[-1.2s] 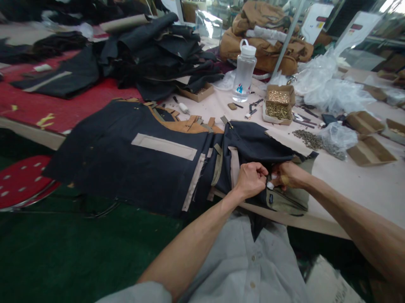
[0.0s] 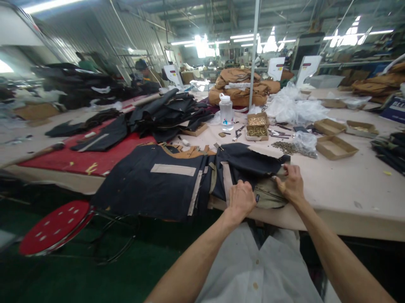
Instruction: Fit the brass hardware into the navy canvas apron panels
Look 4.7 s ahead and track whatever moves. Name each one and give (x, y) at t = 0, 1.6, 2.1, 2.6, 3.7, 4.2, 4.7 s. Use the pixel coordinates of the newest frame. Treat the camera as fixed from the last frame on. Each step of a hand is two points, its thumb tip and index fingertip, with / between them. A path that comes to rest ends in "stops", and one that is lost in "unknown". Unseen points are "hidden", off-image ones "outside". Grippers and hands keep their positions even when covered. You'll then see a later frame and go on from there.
navy apron panel with olive lining: (250, 171) (274, 170) (267, 175) (269, 160) hidden hidden outside
left hand: (253, 192)/(249, 190) (270, 220)/(264, 226) (247, 192)/(244, 195) (259, 159)/(259, 164) unknown
right hand: (277, 176)/(281, 165) (298, 155)/(295, 148) (273, 185)/(265, 180) (302, 161)/(299, 167) unknown

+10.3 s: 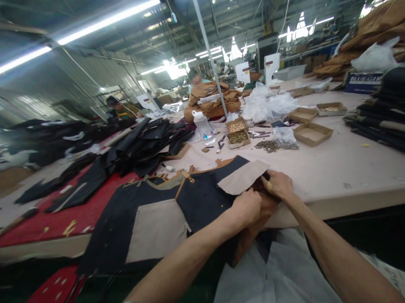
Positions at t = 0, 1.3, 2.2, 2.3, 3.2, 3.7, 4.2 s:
left hand: (255, 207)/(256, 206) (253, 182)/(254, 181) (256, 178)/(253, 172) (256, 179)/(254, 173) unknown

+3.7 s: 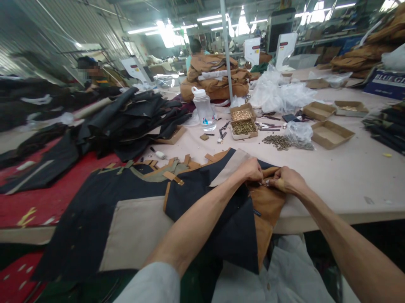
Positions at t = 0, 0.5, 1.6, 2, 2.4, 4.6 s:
navy apron panel with brown lining: (225, 206) (223, 210) (222, 208) (224, 208) (225, 208) (233, 216)
right hand: (268, 182)/(277, 184) (276, 175)/(276, 176) (272, 147)/(271, 147) (274, 148)/(273, 148) (274, 169)/(272, 169) (263, 187)/(268, 185)

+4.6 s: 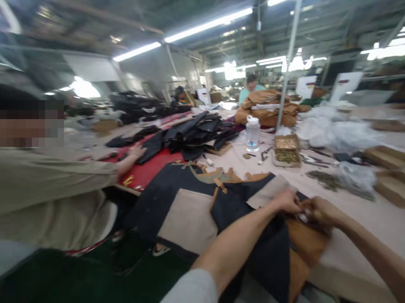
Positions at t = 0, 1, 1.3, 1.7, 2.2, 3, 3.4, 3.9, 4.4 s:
navy apron panel with brown lining: (269, 231) (260, 212) (260, 212) (265, 215) (266, 213) (266, 213) (265, 216) (265, 216) (268, 211)
left hand: (304, 214)/(305, 211) (295, 192)/(302, 193) (294, 191)/(301, 192) (299, 191)/(302, 192) (302, 196)/(300, 196) (305, 199)/(301, 196) (300, 197)/(302, 194) (297, 207)/(299, 208) (299, 197)/(300, 194)
right hand: (308, 214)/(313, 215) (339, 196)/(337, 196) (339, 184)/(337, 182) (327, 184)/(324, 182) (309, 200)/(301, 195) (307, 198)/(305, 195) (303, 203)/(302, 199) (302, 207)/(302, 203) (307, 206)/(298, 201)

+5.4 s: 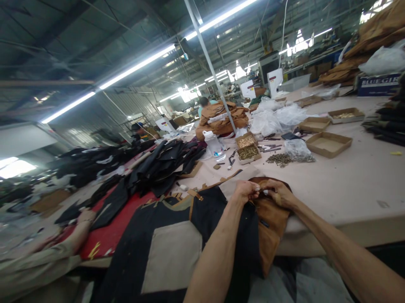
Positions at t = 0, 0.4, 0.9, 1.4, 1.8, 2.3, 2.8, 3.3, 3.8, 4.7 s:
right hand: (269, 192)/(261, 191) (269, 190)/(264, 188) (273, 196)/(270, 195) (279, 199)/(277, 197) (279, 200)/(277, 198) (280, 200)/(276, 197) (281, 201)/(277, 198) (279, 200)/(279, 200) (277, 198)/(276, 200) (276, 197)/(277, 200)

